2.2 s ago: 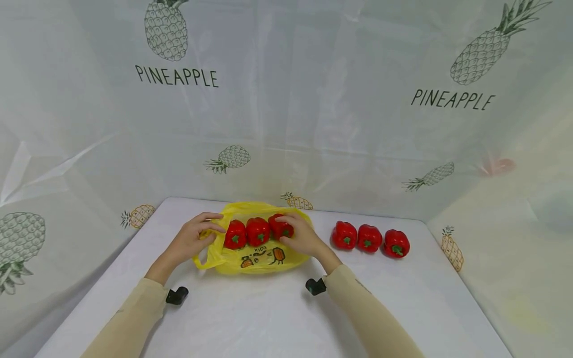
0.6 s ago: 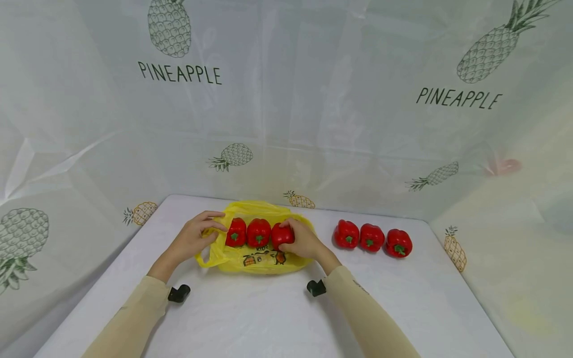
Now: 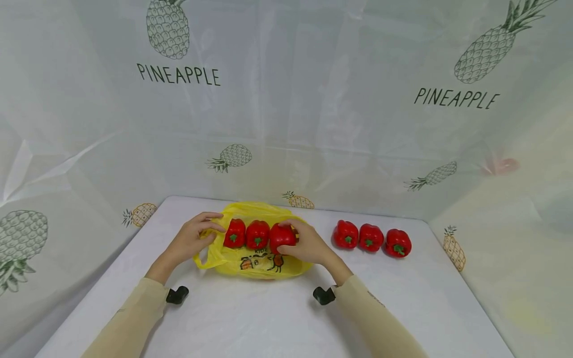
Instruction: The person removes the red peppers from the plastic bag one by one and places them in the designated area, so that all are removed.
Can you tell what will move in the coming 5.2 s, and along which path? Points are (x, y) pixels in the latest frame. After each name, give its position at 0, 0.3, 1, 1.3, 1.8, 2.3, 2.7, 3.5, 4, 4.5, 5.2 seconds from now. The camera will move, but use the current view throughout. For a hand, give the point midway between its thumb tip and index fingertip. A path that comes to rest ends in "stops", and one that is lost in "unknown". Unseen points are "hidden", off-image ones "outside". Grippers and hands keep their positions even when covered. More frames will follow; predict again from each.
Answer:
red bell pepper: (283, 238) (294, 239) (344, 256) (352, 260) stops
right hand: (278, 239) (291, 240) (344, 259) (352, 263) (355, 266) (354, 267) (354, 267) (353, 263) (339, 254) (307, 246) (269, 241)

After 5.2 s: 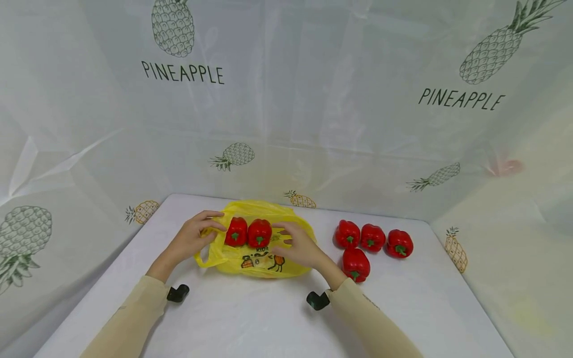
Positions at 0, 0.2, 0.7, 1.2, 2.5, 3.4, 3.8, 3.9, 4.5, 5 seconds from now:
red bell pepper: (260, 233) (260, 233) (260, 233) (258, 233) (262, 243) (278, 244) (300, 243) (307, 243) (333, 246) (352, 246)
right hand: (271, 240) (265, 238) (257, 231) (253, 230) (256, 241) (274, 243) (298, 242) (305, 242) (333, 246) (353, 246)

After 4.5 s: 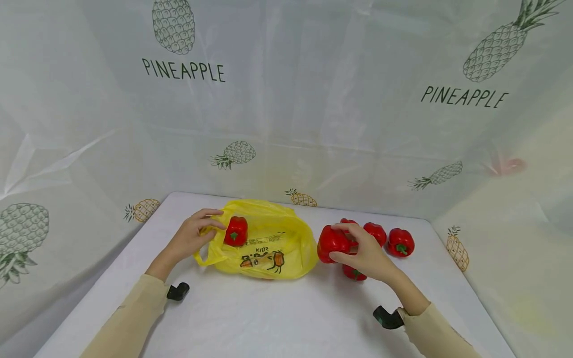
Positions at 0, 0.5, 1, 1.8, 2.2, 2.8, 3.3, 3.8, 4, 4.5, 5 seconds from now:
red bell pepper: (334, 245) (353, 245) (370, 248) (388, 257) (388, 261) (385, 264) stops
right hand: (334, 245) (355, 245) (374, 247) (391, 256) (389, 260) (386, 263) (385, 264) (386, 265) (386, 265) (386, 264) (382, 257)

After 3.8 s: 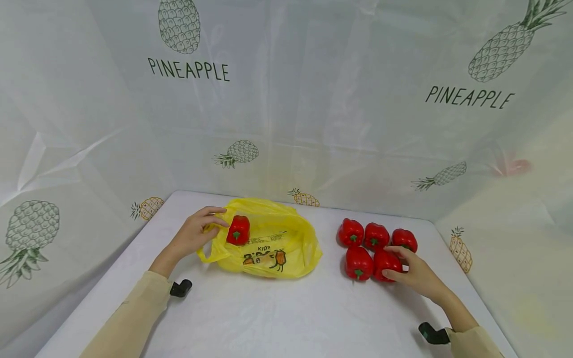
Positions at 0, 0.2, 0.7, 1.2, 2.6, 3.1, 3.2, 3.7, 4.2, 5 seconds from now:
right hand: (389, 265) (389, 265) (389, 264) (385, 258) (284, 240) (257, 239) (253, 238) (238, 228) (230, 229) (239, 231)

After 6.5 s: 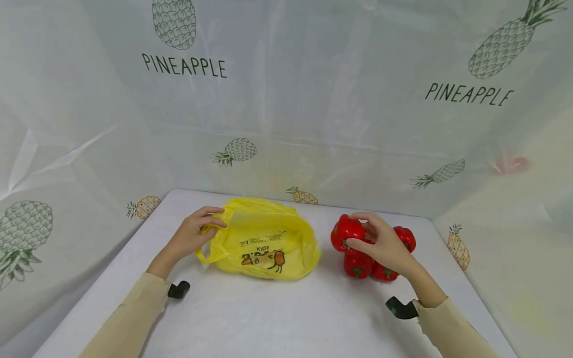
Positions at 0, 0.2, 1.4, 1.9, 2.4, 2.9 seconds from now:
red bell pepper: (347, 235) (368, 237) (419, 264) (416, 271) stops
right hand: (352, 232) (375, 234) (426, 262) (421, 267) stops

